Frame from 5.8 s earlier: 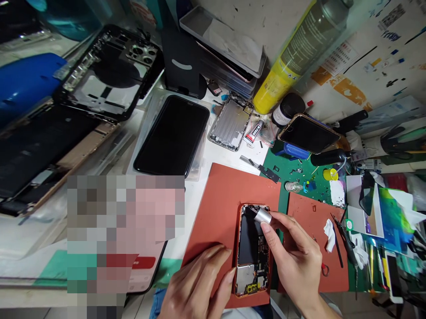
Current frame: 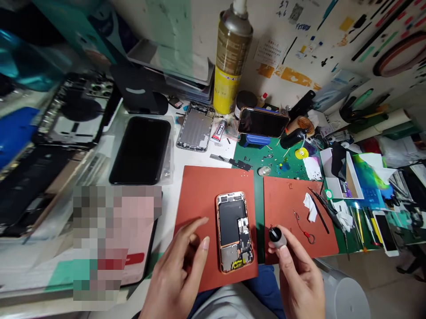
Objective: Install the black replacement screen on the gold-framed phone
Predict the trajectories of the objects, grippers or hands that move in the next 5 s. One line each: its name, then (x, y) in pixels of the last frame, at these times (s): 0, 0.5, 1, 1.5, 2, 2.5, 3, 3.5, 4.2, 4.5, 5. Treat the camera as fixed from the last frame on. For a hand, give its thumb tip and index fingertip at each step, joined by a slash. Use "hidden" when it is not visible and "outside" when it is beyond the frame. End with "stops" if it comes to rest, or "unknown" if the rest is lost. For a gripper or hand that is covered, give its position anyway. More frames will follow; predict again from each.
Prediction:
gold-framed open phone body: (234, 232) (234, 229) (235, 234) (246, 229) stops
silver bottle cap with applicator brush: (277, 237) (270, 285) (283, 279) (287, 220) (245, 237) (233, 235) (231, 230) (230, 229) (229, 227) stops
left hand: (204, 241)/(204, 221) (214, 195)/(217, 180) (198, 227)/(197, 204) (209, 289)/(201, 247) (196, 269)/(207, 268) (199, 264)/(208, 262) (199, 263)/(208, 258) (199, 261)/(208, 256) stops
right hand: (280, 248)/(277, 231) (286, 296)/(262, 277) (300, 291)/(271, 265) (295, 223)/(281, 217) (250, 248)/(245, 233) (240, 243)/(231, 229) (242, 240)/(228, 223) (241, 239)/(226, 221) (240, 237)/(227, 221) stops

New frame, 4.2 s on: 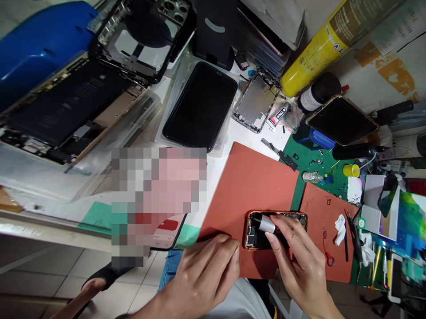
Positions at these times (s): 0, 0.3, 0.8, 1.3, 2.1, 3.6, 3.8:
silver bottle cap with applicator brush: (267, 224) (267, 223) (268, 222) (270, 240) (264, 231) (272, 228) (275, 229)
left hand: (231, 249)/(241, 248) (230, 248)/(240, 246) (230, 248)/(240, 247) (230, 247)/(239, 245) (230, 246)/(238, 245) (222, 247)/(233, 243) (223, 244)/(234, 242)
right hand: (274, 237)/(271, 219) (273, 236)/(271, 217) (273, 234)/(272, 218) (270, 248)/(276, 239) (264, 241)/(269, 232) (270, 239)/(277, 231) (273, 238)/(279, 233)

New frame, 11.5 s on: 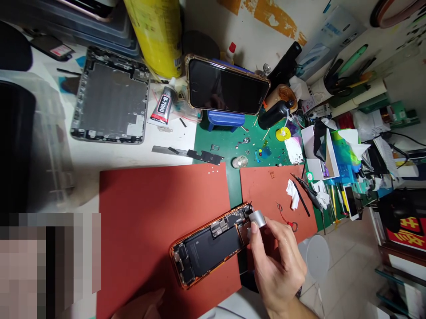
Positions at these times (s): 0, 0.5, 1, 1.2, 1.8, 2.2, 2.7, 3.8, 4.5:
silver bottle cap with applicator brush: (257, 219) (278, 232) (322, 290) (349, 295) (381, 251) (397, 286) outside outside outside
small clear glass bottle: (240, 162) (240, 162) (240, 162) (240, 162) (228, 154) (285, 230) (317, 293) (320, 292) (319, 290)
right hand: (256, 226)/(261, 222) (276, 242)/(283, 235) (341, 306)/(309, 277) (372, 315)/(336, 275) (414, 271)/(366, 229) outside/(376, 259) outside outside outside

